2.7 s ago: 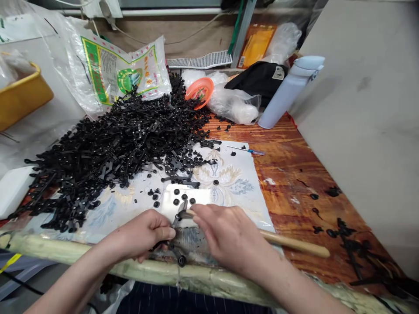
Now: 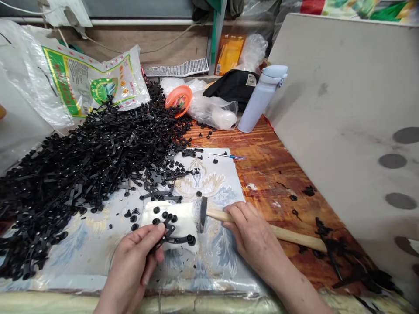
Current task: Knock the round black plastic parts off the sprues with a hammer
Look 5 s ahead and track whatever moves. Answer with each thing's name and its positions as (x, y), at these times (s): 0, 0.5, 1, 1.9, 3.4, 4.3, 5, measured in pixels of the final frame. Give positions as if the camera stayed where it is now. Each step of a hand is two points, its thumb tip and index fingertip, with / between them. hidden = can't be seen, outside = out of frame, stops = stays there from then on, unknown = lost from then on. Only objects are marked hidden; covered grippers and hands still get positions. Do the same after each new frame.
hammer with wooden handle: (259, 227) (261, 228) (247, 241) (257, 241) (262, 248) (215, 231) (222, 229)
black plastic branched piece: (168, 235) (170, 234) (167, 238) (160, 251) (145, 245) (141, 247) (136, 241)
round black plastic cap: (191, 240) (193, 238) (193, 241) (181, 264) (144, 279) (138, 280) (128, 277)
left hand: (166, 221)/(161, 246) (169, 221)/(164, 246) (172, 224)/(165, 245) (160, 237)/(153, 260) (155, 234)/(149, 244) (151, 239)/(144, 241) (147, 234)/(141, 237)
right hand: (229, 219)/(224, 218) (229, 219)/(225, 218) (213, 228)/(205, 225) (218, 219)/(205, 205) (223, 223)/(213, 210) (182, 225)/(169, 210) (191, 217)/(178, 206)

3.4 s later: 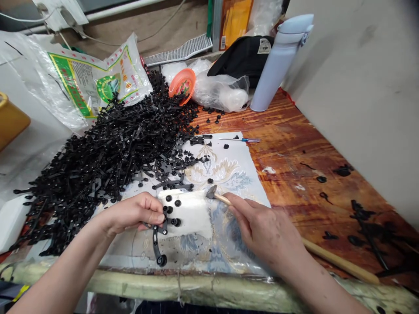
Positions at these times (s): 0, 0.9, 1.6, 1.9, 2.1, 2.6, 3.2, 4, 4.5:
hammer with wooden handle: (282, 233) (228, 216) (235, 214) (242, 213) (244, 212) (246, 211) (248, 213) (231, 223) (229, 218)
black plastic branched piece: (159, 230) (156, 232) (151, 227) (152, 222) (151, 226) (152, 227) stops
round black plastic cap: (162, 260) (154, 261) (146, 258) (147, 253) (146, 257) (148, 258) stops
left hand: (168, 220)/(163, 229) (165, 224)/(158, 227) (160, 220)/(155, 223) (160, 217)/(156, 220) (159, 220)/(155, 223) (160, 221)/(154, 223) (164, 223)/(155, 224) stops
right hand: (236, 209)/(225, 196) (192, 211)/(179, 197) (201, 203)/(188, 193) (206, 203)/(191, 191) (208, 201)/(193, 191) (208, 200)/(195, 191) (208, 200)/(196, 191) (196, 216)/(182, 203) (194, 213)/(179, 200)

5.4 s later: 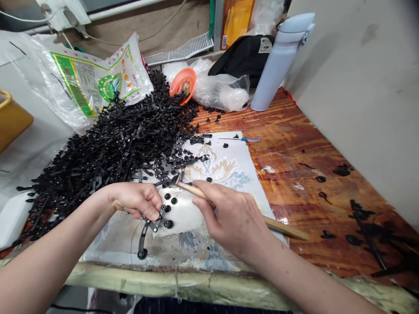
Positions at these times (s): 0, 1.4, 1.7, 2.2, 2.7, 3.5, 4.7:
hammer with wooden handle: (240, 211) (261, 215) (261, 215) (261, 215) (261, 215) (257, 216) (230, 242)
right hand: (201, 198)/(194, 186) (171, 205)/(174, 215) (171, 205)/(174, 216) (172, 205)/(174, 215) (171, 204)/(174, 215) (229, 211)/(227, 204) (208, 227)/(188, 206)

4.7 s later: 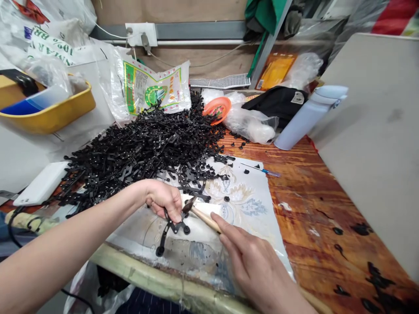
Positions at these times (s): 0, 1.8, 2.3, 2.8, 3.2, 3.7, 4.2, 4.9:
hammer with wooden handle: (252, 257) (276, 224) (284, 235) (295, 248) stops
black plastic branched piece: hidden hidden (219, 158) (191, 224) (201, 241) (197, 248) (198, 271) (174, 260)
right hand: (230, 238)/(213, 213) (246, 208)/(241, 197) (216, 156)/(218, 149) (217, 219)/(201, 206) (216, 242)/(217, 239) (202, 271)/(204, 240) (214, 256)/(213, 256) (207, 228)/(205, 229)

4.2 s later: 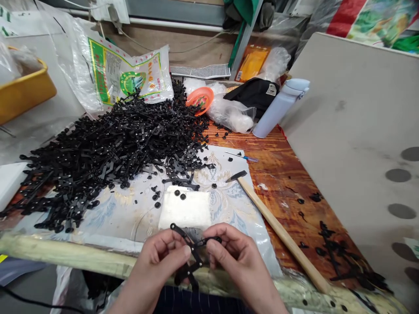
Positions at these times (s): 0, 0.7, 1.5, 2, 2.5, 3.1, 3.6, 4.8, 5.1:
hammer with wooden handle: (278, 227) (278, 227) (278, 227) (278, 227) (278, 227) (278, 227) (270, 224) (279, 230) (270, 240)
black plastic branched piece: (192, 256) (168, 251) (159, 245) (158, 245) (158, 244) (158, 245) (170, 247) (184, 243) (184, 245)
round black plastic cap: (214, 186) (214, 186) (213, 187) (174, 209) stops
round black plastic cap: (230, 159) (230, 159) (230, 159) (230, 159) (229, 160) (191, 212) stops
left hand: (194, 243)/(189, 252) (180, 238)/(176, 248) (167, 228)/(168, 240) unknown
right hand: (206, 239)/(205, 240) (198, 216)/(195, 217) (218, 186)/(212, 186) (174, 210)/(175, 213) (226, 159)/(230, 154) (206, 219)/(200, 221) (247, 194)/(253, 189) (253, 193)/(252, 190) (233, 222)/(226, 229)

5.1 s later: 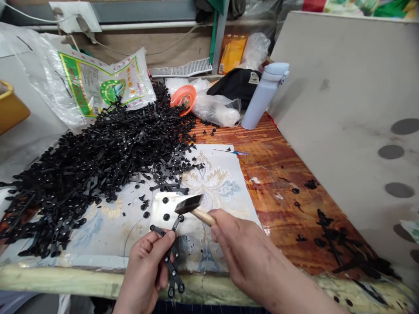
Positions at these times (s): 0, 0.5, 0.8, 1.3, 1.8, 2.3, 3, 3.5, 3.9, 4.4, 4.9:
hammer with wooden handle: (252, 246) (236, 237) (238, 240) (263, 236) (268, 243) (273, 244) (276, 245) (276, 244) (277, 244) (229, 228) (219, 226)
black plastic branched piece: (170, 258) (169, 260) (168, 259) (153, 250) (155, 243) (156, 243) (158, 243) (157, 242) (158, 242) (158, 242) (152, 242)
round black plastic cap: (181, 218) (181, 218) (181, 218) (179, 227) (176, 255) (174, 257) (175, 259) (175, 257) (175, 258) (172, 263) (166, 264)
left hand: (178, 231)/(171, 249) (175, 229)/(172, 247) (173, 227)/(170, 246) (164, 230)/(155, 255) (164, 225)/(152, 246) (166, 227)/(150, 248) (168, 227)/(151, 248) (167, 228)/(150, 248) (169, 229)/(152, 248) (165, 230)/(150, 247) (163, 232)/(147, 246)
right hand: (216, 228)/(211, 236) (210, 227)/(191, 205) (207, 228)/(191, 210) (230, 207)/(222, 190) (236, 216)/(225, 197) (235, 216)/(226, 197) (237, 217)/(226, 197) (237, 216)/(227, 197) (236, 214)/(228, 196) (197, 218)/(179, 202) (194, 221)/(175, 204)

